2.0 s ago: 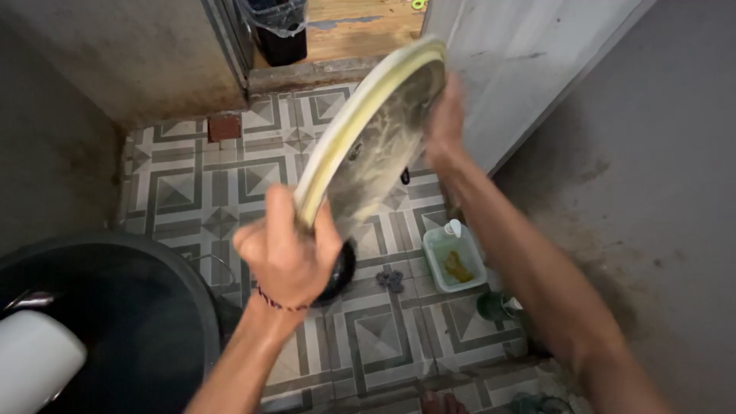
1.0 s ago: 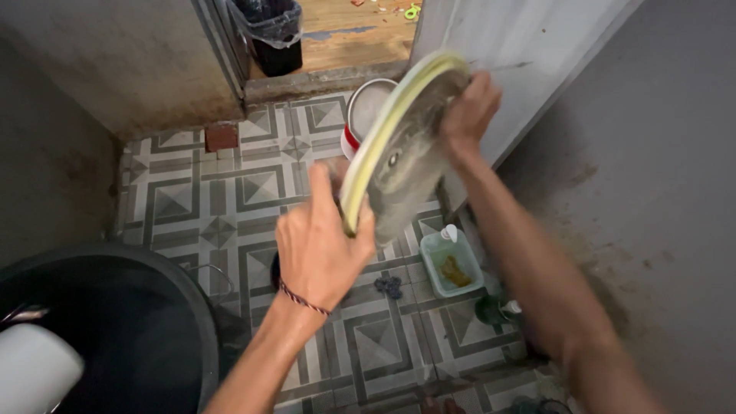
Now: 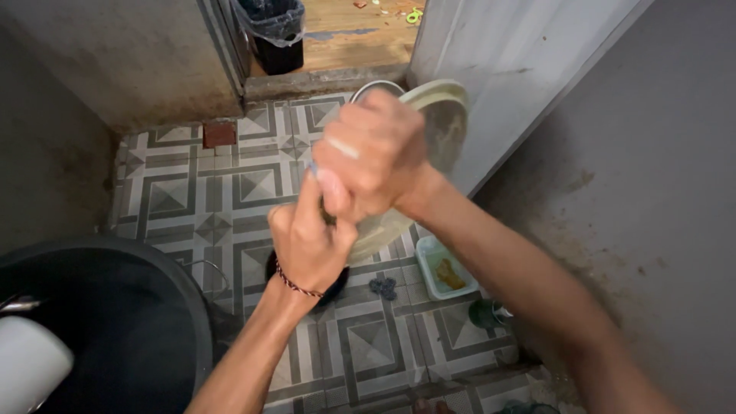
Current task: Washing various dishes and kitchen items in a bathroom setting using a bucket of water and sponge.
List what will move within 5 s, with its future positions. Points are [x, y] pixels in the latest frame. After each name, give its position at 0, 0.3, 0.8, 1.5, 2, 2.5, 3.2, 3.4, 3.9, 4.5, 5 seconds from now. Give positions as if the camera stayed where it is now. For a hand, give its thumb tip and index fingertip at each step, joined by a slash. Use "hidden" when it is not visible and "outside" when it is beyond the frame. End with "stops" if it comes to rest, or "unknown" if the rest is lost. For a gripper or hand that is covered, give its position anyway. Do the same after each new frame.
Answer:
metal pot lid with black knob: [403, 167] [369, 171] [319, 122] [347, 167] [343, 166] [356, 182] [332, 166] [343, 169] [357, 185] [313, 179] [321, 180]
blue scouring sponge: [315, 170] [425, 82] [407, 170] [319, 182] [313, 139] [310, 155] [386, 124] [329, 105] [350, 150] [375, 202] [389, 173]
left hand: [342, 191]/[331, 179] [325, 206]/[319, 212] [260, 153]/[263, 148] [281, 181]/[305, 187] [291, 172]/[311, 181] [293, 181]/[316, 174] [271, 183]/[294, 204] [299, 180]/[309, 195] [310, 193]/[324, 207] [242, 191]/[274, 205] [256, 198]/[289, 209]
right hand: [357, 123]/[365, 120] [452, 78]/[438, 87] [391, 162]/[397, 142] [300, 228]/[291, 165] [289, 162]/[326, 86] [291, 170]/[306, 95] [385, 137]/[393, 87] [328, 108]/[356, 71] [335, 144]/[363, 90] [379, 175]/[381, 129] [384, 169]/[394, 129]

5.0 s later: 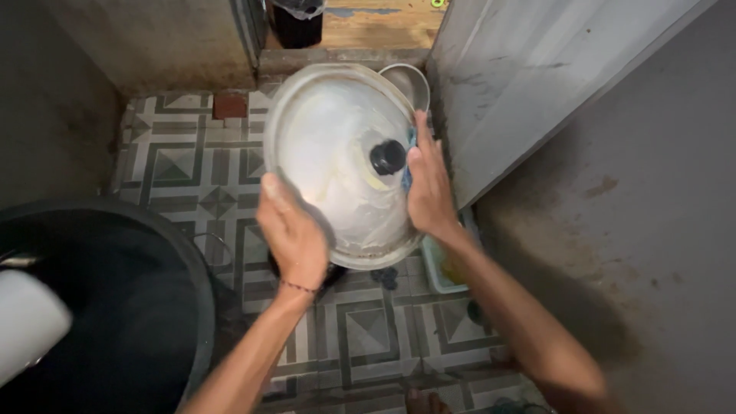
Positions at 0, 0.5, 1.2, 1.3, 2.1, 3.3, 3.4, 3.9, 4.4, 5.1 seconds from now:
metal pot lid with black knob: [348, 167] [350, 208] [369, 275] [370, 290] [379, 280] [388, 309] stops
black frying pan: [311, 255] [311, 255] [311, 255] [311, 255] [314, 246] [363, 163] [363, 167] [380, 164] [392, 161] [422, 188]
blue scouring sponge: [409, 161] [400, 194] hidden hidden hidden hidden hidden hidden [434, 179] [440, 146]
left hand: [270, 179]/[302, 193] [298, 195]/[314, 206] [326, 239]/[332, 247] [320, 246]/[316, 250] [325, 215]/[321, 213] [343, 221]/[342, 245] [342, 228]/[341, 243] [362, 246]/[350, 256] [379, 257]/[366, 261] [395, 288]/[387, 279]
right hand: [405, 157]/[418, 114] [425, 167]/[405, 162] [383, 253]/[397, 254] [379, 274]/[392, 272] [389, 308]/[398, 289] [475, 291]/[478, 290] [474, 290]/[479, 294] [478, 269]/[478, 268] [446, 172]/[451, 159] [438, 159]/[435, 146]

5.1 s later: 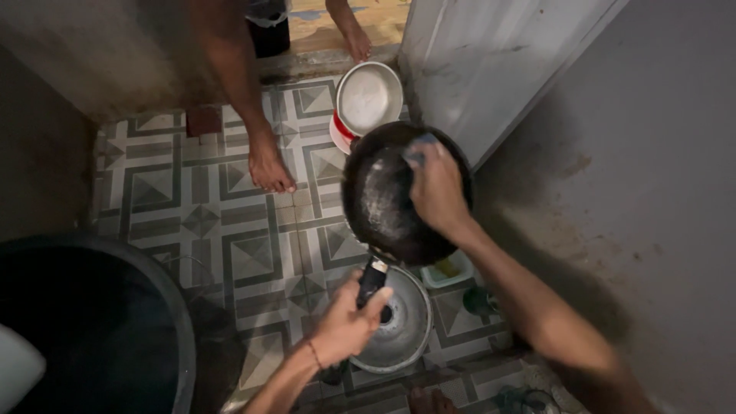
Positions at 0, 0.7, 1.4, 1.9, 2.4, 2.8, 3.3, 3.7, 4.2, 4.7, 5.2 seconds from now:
black frying pan: [406, 193] [399, 192] [414, 193] [398, 172] [391, 181] [397, 178] [394, 168] [400, 175] [404, 182] [400, 167] [425, 193]
blue scouring sponge: [419, 151] [388, 237] [382, 178] [361, 197] [381, 228] [377, 225] [372, 196] [397, 138] [379, 147] [352, 188] [366, 159]
left hand: [387, 293]/[379, 285] [375, 287]/[362, 276] [393, 288]/[380, 281] [383, 273]/[371, 273] [373, 278]/[365, 274] [383, 284]/[373, 278] [375, 278]/[365, 275] [377, 284]/[366, 282] [386, 286]/[374, 285] [385, 283]/[373, 283] [406, 306]/[395, 296]
right hand: [417, 163]/[414, 151] [405, 252]/[392, 242] [379, 180]/[373, 165] [363, 199]/[354, 186] [383, 242]/[374, 231] [372, 237]/[365, 231] [386, 206]/[376, 195] [392, 174]/[382, 161] [374, 152]/[373, 137] [353, 186]/[345, 174] [382, 171]/[383, 168]

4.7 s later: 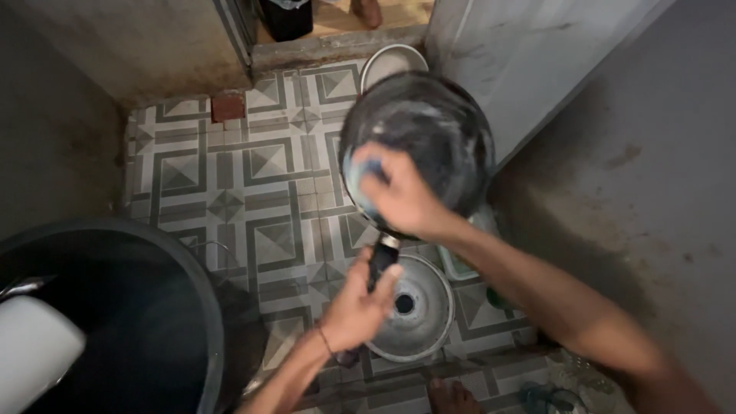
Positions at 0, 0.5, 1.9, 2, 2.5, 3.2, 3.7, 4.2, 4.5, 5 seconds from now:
black frying pan: [416, 155] [443, 183] [424, 159] [429, 161] [422, 155] [393, 169] [396, 179] [425, 182] [396, 171] [388, 161]
blue scouring sponge: [366, 178] [381, 148] [424, 219] [449, 143] [411, 150] [507, 168] [478, 160] [391, 190] [413, 154] [404, 178]
left hand: [401, 276]/[389, 275] [422, 300]/[412, 289] [405, 277]/[394, 274] [412, 282]/[399, 271] [404, 270]/[392, 264] [343, 233]/[316, 233] [374, 257]/[360, 257] [402, 265]/[385, 268] [394, 257]/[374, 255] [380, 252]/[364, 243]
right hand: [367, 176]/[359, 163] [397, 160]/[399, 157] [430, 211]/[415, 201] [454, 175]/[448, 169] [407, 161]/[403, 144] [524, 165]/[504, 149] [500, 159]/[482, 120] [388, 211]/[368, 168] [421, 178]/[420, 133] [404, 190]/[406, 140]

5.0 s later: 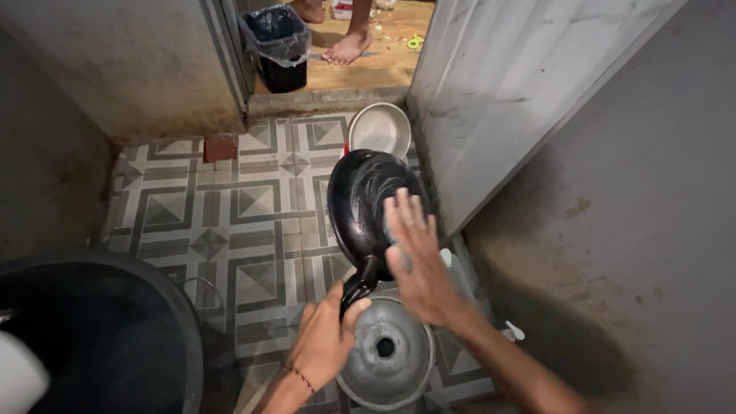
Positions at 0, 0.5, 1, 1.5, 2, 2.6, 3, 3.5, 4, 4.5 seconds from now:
black frying pan: [377, 213] [373, 199] [376, 213] [389, 220] [406, 243] [375, 203] [379, 206] [393, 229] [383, 173] [382, 185]
blue scouring sponge: [392, 230] [385, 232] [377, 235] [369, 237] hidden hidden hidden hidden [378, 269] hidden
left hand: [367, 300]/[352, 290] [364, 292]/[348, 281] [367, 305]/[349, 289] [359, 306]/[344, 289] [371, 314]/[350, 307] [359, 284]/[356, 306] [366, 295]/[358, 310] [362, 301]/[358, 303] [363, 272]/[347, 248] [343, 255]/[313, 246]
right hand: [392, 242]/[394, 195] [408, 231]/[418, 188] [386, 206]/[401, 165] [321, 254]/[338, 195] [412, 166]/[389, 176] [383, 252]/[402, 199] [423, 173]/[412, 152] [410, 170]/[394, 167] [376, 223]/[355, 242] [363, 240]/[368, 257]

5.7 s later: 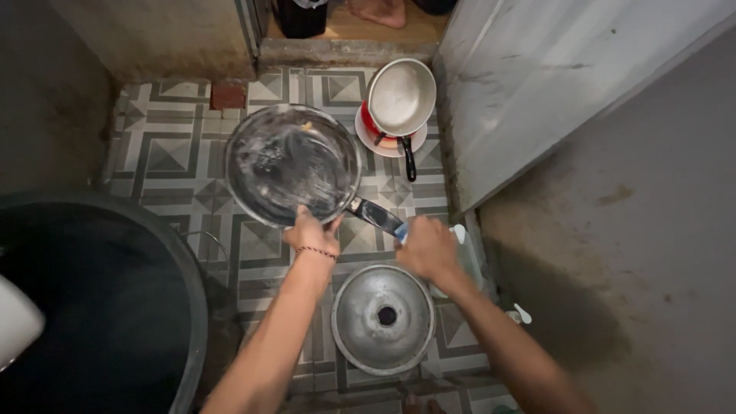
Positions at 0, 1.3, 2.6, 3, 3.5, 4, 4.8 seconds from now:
black frying pan: [293, 166] [318, 212] [296, 279] [294, 277] [286, 282] stops
blue scouring sponge: [403, 232] [393, 273] [415, 272] [422, 278] [469, 280] [512, 297] [521, 297]
left hand: [305, 205]/[302, 208] [319, 244]/[317, 242] [286, 308]/[280, 307] [287, 313]/[273, 317] [416, 248]/[420, 241] [548, 333]/[519, 313] [542, 322]/[503, 306]
right hand: [401, 245]/[410, 232] [378, 293]/[398, 296] [422, 266]/[395, 262] [427, 262]/[403, 261] [476, 253]/[457, 267] [519, 265]/[503, 290] [530, 269]/[512, 291]

